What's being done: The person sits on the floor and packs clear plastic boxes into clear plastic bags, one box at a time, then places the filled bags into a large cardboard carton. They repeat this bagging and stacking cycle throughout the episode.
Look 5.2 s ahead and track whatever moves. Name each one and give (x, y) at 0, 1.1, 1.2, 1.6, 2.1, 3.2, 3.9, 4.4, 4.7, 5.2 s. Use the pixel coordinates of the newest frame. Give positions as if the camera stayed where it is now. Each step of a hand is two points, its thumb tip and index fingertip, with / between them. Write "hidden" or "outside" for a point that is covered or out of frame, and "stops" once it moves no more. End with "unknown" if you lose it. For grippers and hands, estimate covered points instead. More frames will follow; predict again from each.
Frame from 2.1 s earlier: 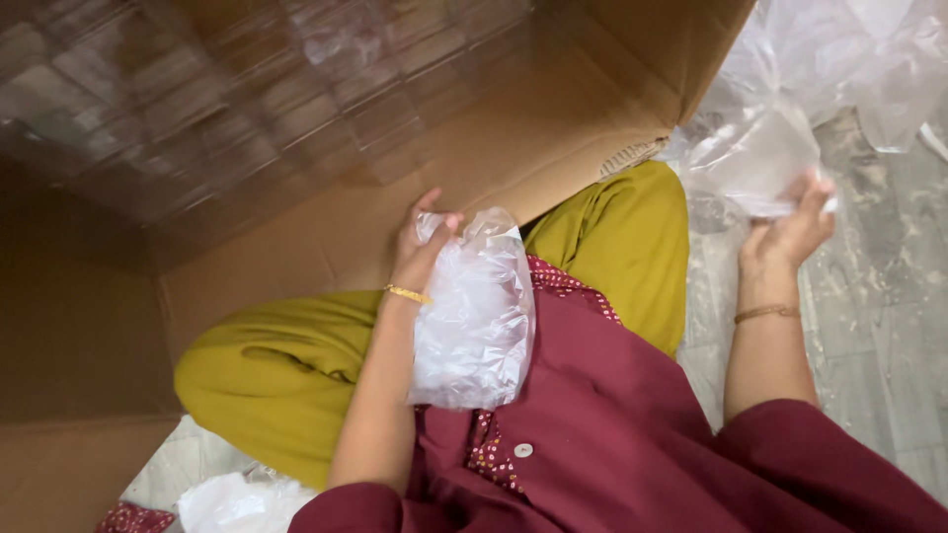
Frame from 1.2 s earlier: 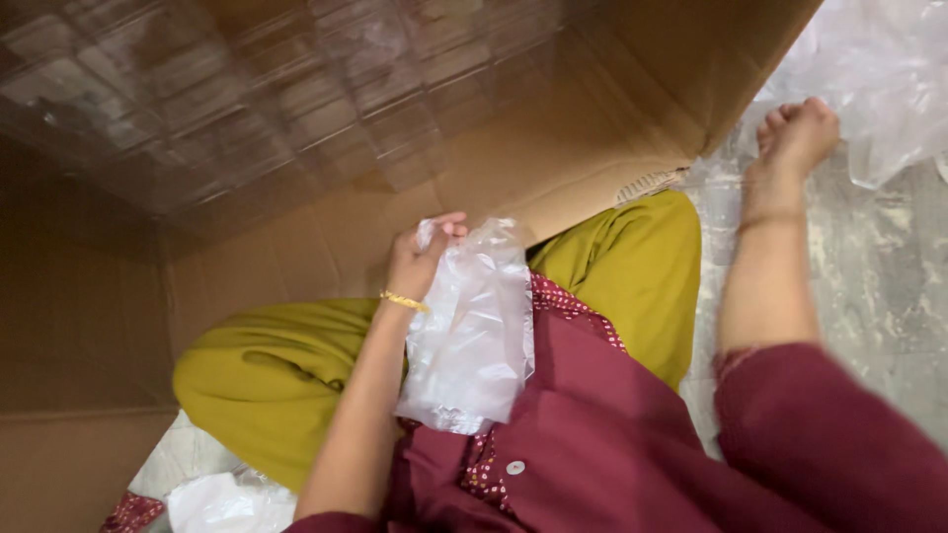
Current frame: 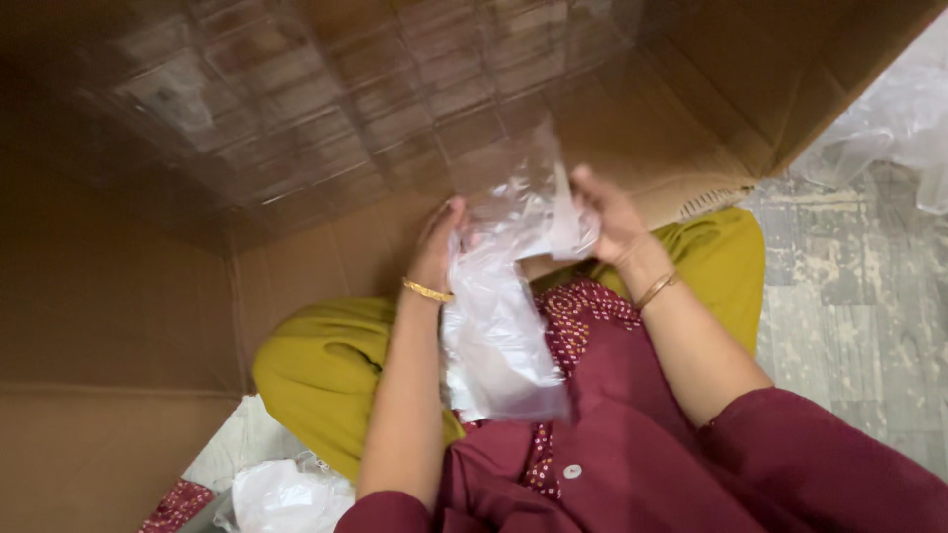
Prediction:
bunch of clear plastic bags: (496, 341) (521, 368) (523, 375) (536, 399) (519, 371) (445, 291) (453, 308) (459, 310) stops
clear plastic bag: (521, 200) (525, 248) (534, 253) (561, 346) (945, 120) hidden hidden hidden hidden hidden
clear plastic box: (526, 222) (529, 263) (538, 267) (568, 361) (940, 125) hidden hidden hidden hidden hidden
left hand: (459, 201)/(462, 219) (486, 261)/(488, 248) (496, 255)/(495, 235) (567, 235)/(565, 231) (514, 256)/(517, 250) (379, 185)/(361, 162) (430, 188)/(419, 164) (437, 194)/(423, 165) (435, 188)/(418, 155) (438, 200)/(423, 164)
right hand: (576, 180)/(557, 188) (568, 243)/(561, 232) (573, 232)/(558, 229) (594, 296)/(564, 301) outside (473, 86)/(448, 34) (506, 53)/outside (526, 136)/(498, 100) (470, 42)/outside (469, 34)/outside

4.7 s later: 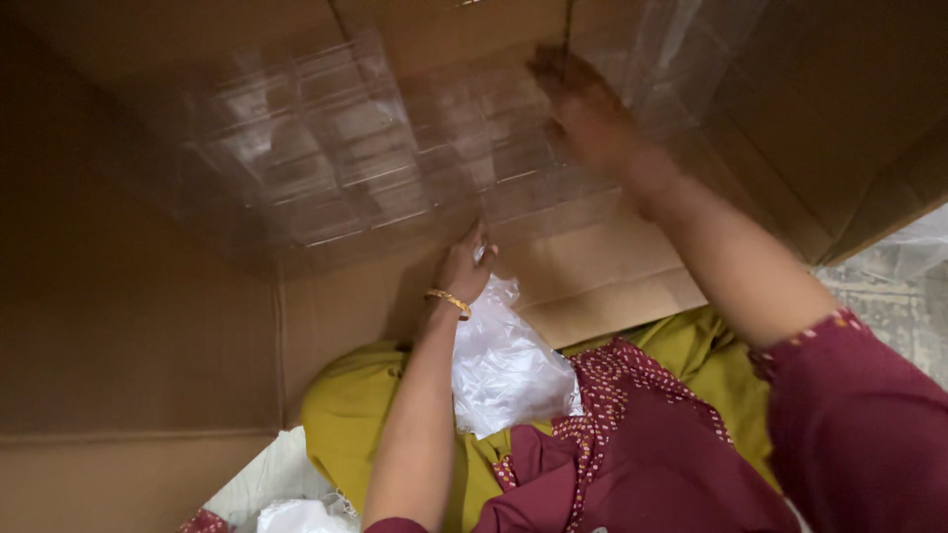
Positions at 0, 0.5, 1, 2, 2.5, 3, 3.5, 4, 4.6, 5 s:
bunch of clear plastic bags: (507, 366) (505, 371) (501, 383) (509, 396) (567, 422) (565, 437) (565, 425) (556, 423) (558, 425) (576, 429)
clear plastic bag: hidden hidden hidden hidden hidden hidden hidden (575, 341) (581, 359) (590, 377)
clear plastic box: hidden hidden hidden hidden hidden hidden hidden hidden (583, 336) (591, 358)
clear plastic box: hidden hidden hidden (595, 197) (600, 219) stops
left hand: (495, 248)/(480, 214) (495, 258)/(483, 221) (504, 245)/(500, 235) (520, 287)/(498, 240) (522, 315)/(553, 309) (521, 322)/(552, 320) (549, 330)/(552, 318) (522, 296)/(512, 307) (535, 311)/(542, 305) (545, 331)/(541, 329)
right hand: (552, 123)/(533, 67) (552, 116)/(529, 52) (555, 271)/(522, 235) (608, 271)/(592, 216) (572, 347)/(569, 309) (590, 367)/(588, 334) (593, 338)/(584, 332) (636, 290)/(635, 286) (641, 318)/(630, 304) (639, 334)/(637, 329)

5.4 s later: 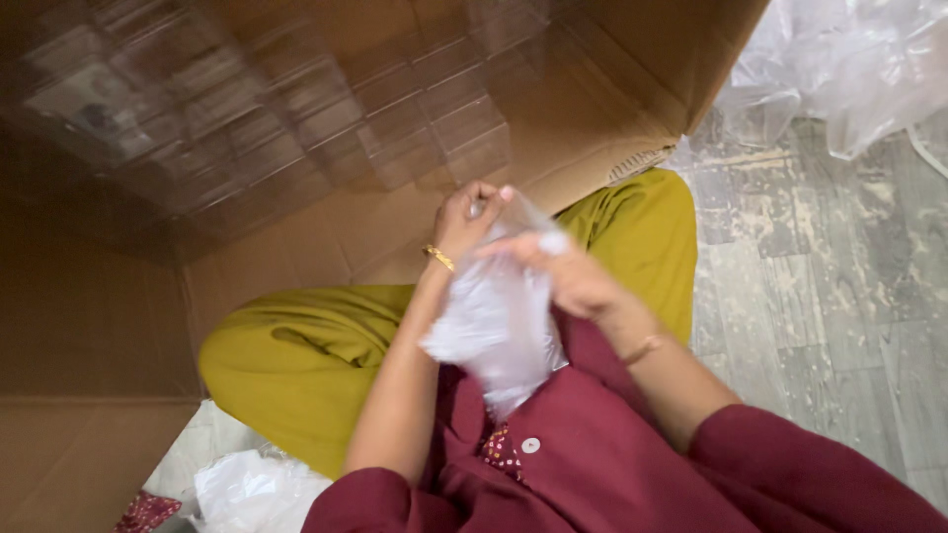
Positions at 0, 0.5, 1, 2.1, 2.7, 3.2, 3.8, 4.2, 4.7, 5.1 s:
bunch of clear plastic bags: (496, 343) (525, 300) (527, 294) (478, 291) (466, 333) (476, 337) (508, 300) (517, 288) (503, 282) (499, 287)
clear plastic bag: (496, 303) (793, 70) hidden hidden hidden hidden hidden hidden hidden hidden
clear plastic bag: hidden hidden hidden (515, 200) (500, 250) (517, 255) (774, 124) hidden hidden hidden
clear plastic box: (501, 311) (793, 75) hidden hidden hidden hidden hidden hidden hidden hidden
clear plastic box: (477, 151) (477, 151) (477, 151) (477, 151) (494, 216) (513, 235) (775, 130) hidden hidden hidden
left hand: (504, 194)/(498, 201) (490, 210)/(487, 197) (506, 211)/(514, 181) (471, 167)/(462, 177) (442, 209)/(447, 209) (466, 211)/(471, 213) (491, 190)/(503, 183) (481, 177)/(503, 169) (494, 199)/(488, 199) (491, 193)/(496, 193)
right hand: (519, 249)/(492, 252) (834, 92)/(812, 83) (541, 202)/(532, 182) (559, 124)/(555, 123) (525, 180)/(515, 177) (538, 196)/(521, 200) (849, 133)/(823, 113) (591, 171)/(584, 159) (526, 200)/(520, 194) (519, 171)/(511, 168)

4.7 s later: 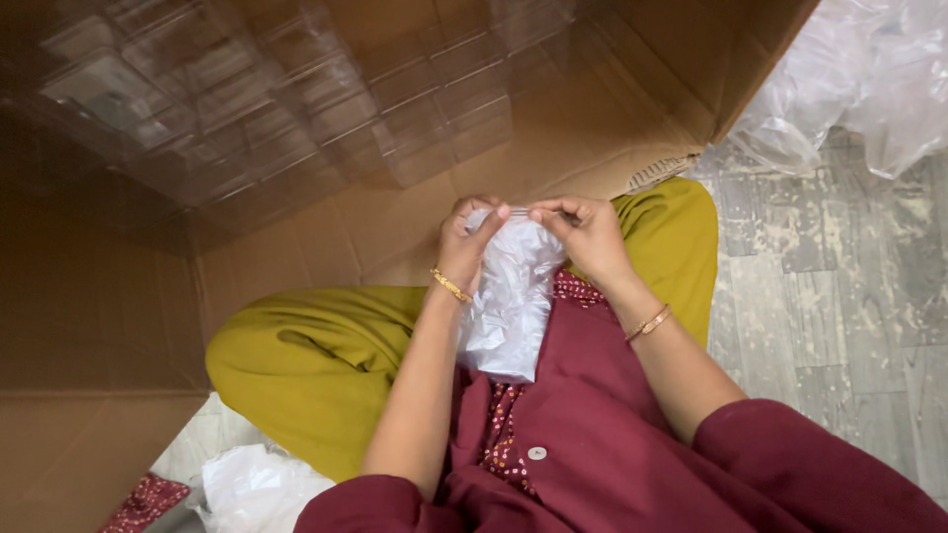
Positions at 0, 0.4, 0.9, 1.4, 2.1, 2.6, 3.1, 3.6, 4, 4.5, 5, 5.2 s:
bunch of clear plastic bags: (508, 296) (503, 300) (500, 289) (475, 239) (465, 310) (480, 342) (512, 306) (512, 298) (496, 296) (463, 319) (429, 245) (436, 278)
clear plastic bag: hidden (524, 248) (515, 237) (526, 176) (477, 222) (526, 305) (825, 115) hidden hidden hidden hidden hidden
clear plastic bag: hidden hidden hidden hidden hidden hidden hidden hidden hidden (493, 266) (453, 208) (452, 207)
clear plastic box: (480, 127) (480, 127) (480, 127) (486, 168) (495, 220) (529, 310) (828, 123) hidden hidden hidden hidden hidden
left hand: (503, 211)/(496, 210) (500, 205)/(505, 203) (488, 189)/(500, 188) (443, 117)/(434, 126) (467, 238)/(469, 228) (505, 206)/(509, 201) (525, 209)/(530, 203) (487, 188)/(517, 201) (497, 207)/(501, 200) (437, 196)/(451, 205) (368, 149)/(362, 140) (386, 164)/(392, 151)
right hand: (535, 214)/(529, 207) (529, 185)/(521, 181) (525, 160)/(519, 162) (534, 78)/(526, 78) (547, 199)/(538, 190) (545, 242)/(519, 253) (924, 130)/(891, 105) (805, 80)/(817, 74) (524, 217)/(518, 211) (507, 192)/(504, 207) (438, 114)/(436, 110) (457, 126)/(453, 124)

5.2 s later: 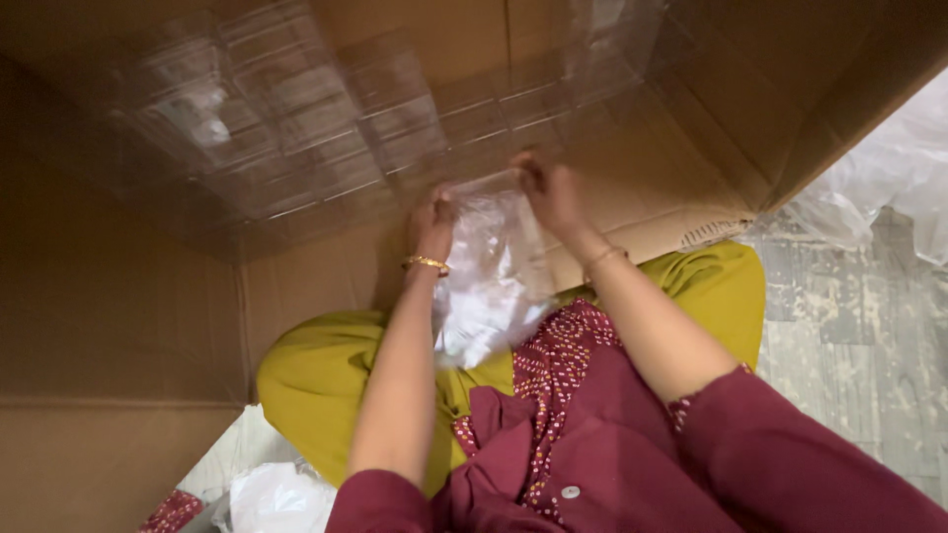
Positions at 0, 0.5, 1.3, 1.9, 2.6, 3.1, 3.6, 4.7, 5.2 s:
bunch of clear plastic bags: (477, 315) (506, 375) (457, 319) (466, 320) (462, 295) (459, 298) (465, 299) (437, 296) (429, 315)
clear plastic bag: (496, 244) (560, 290) (879, 174) (791, 228) stops
clear plastic box: (489, 215) (553, 280) hidden hidden hidden hidden hidden hidden hidden
left hand: (442, 199)/(448, 186) (504, 242)/(505, 243) (417, 228)/(423, 221) (430, 222)/(437, 220) (420, 196)/(393, 158) (418, 206)/(411, 169) (421, 201)/(408, 161) (374, 209)/(361, 186) (380, 232)/(370, 207)
right hand: (521, 172)/(517, 170) (582, 238)/(567, 245) outside (559, 175)/(562, 132) (492, 154)/(453, 85) (495, 166)/(461, 96) (420, 130)/(369, 36) (568, 253)/(591, 191) (762, 270)/(751, 238)

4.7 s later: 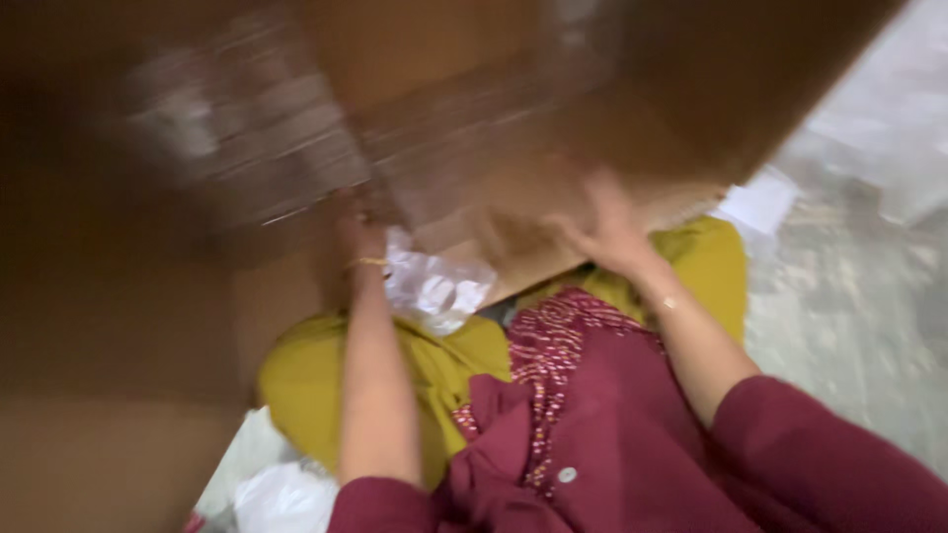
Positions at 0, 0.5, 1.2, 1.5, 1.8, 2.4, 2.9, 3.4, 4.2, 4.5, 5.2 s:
bunch of clear plastic bags: (434, 284) (427, 302) (455, 291) (475, 339) (492, 332) (509, 329) (500, 334) (478, 299) (515, 341) (549, 334) (564, 323)
clear plastic bag: hidden hidden hidden hidden hidden hidden (511, 290) (499, 254) (551, 304) (645, 287) hidden
clear plastic box: hidden hidden hidden hidden hidden hidden hidden hidden (529, 261) (649, 273) hidden
left hand: (368, 204)/(354, 182) (375, 224)/(364, 201) (385, 205)/(406, 198) (452, 220)/(471, 232) (462, 228)/(474, 242) (487, 250)/(487, 236) (476, 244)/(487, 247) (427, 218)/(416, 224) (486, 239)/(483, 236) (555, 229)/(545, 219) (559, 228)/(563, 223)
right hand: (555, 225)/(572, 165) (740, 238)/(727, 209) (789, 134)/(787, 127) (672, 186)/(663, 188) (498, 257)/(499, 244) (520, 238)/(514, 231) (507, 221)/(500, 222) (518, 171)/(494, 178) (561, 248)/(534, 257) (686, 233)/(669, 229) (762, 191)/(749, 186)

